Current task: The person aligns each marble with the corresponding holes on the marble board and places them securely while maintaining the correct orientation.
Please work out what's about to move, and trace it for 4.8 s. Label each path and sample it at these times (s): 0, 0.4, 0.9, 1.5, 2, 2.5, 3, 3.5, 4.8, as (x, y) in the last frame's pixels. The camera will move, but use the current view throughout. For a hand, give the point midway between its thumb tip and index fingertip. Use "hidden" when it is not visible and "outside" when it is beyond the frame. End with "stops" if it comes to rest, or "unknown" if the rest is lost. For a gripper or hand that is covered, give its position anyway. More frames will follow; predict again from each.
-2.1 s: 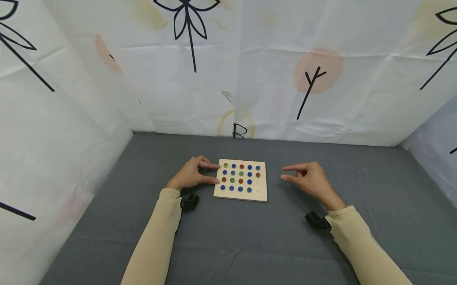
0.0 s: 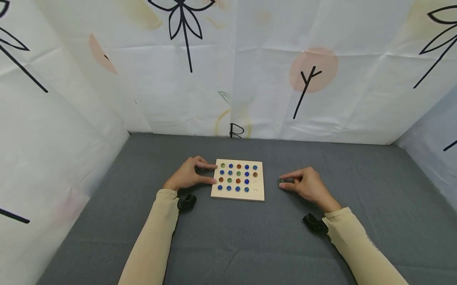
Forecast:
green glass marble: (281, 180) (281, 178) (276, 177) (261, 177) (257, 177) (257, 179) (255, 181) stops
right hand: (280, 183) (279, 180) (274, 179) (260, 179) (256, 179) (255, 181) (254, 182) (254, 184) (264, 175)

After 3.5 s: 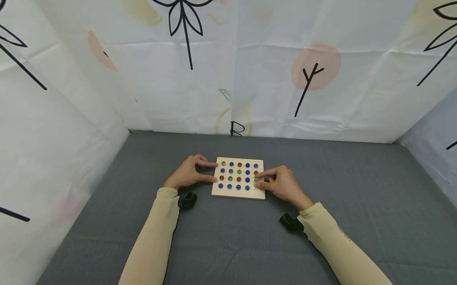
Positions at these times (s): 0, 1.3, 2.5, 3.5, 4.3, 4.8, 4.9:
blue glass marble: (286, 175) (286, 175) (286, 175) (284, 173) (273, 175) (264, 181) (262, 182)
right hand: (254, 182) (265, 174) (284, 174) (282, 175) (271, 178) (261, 183) (259, 185)

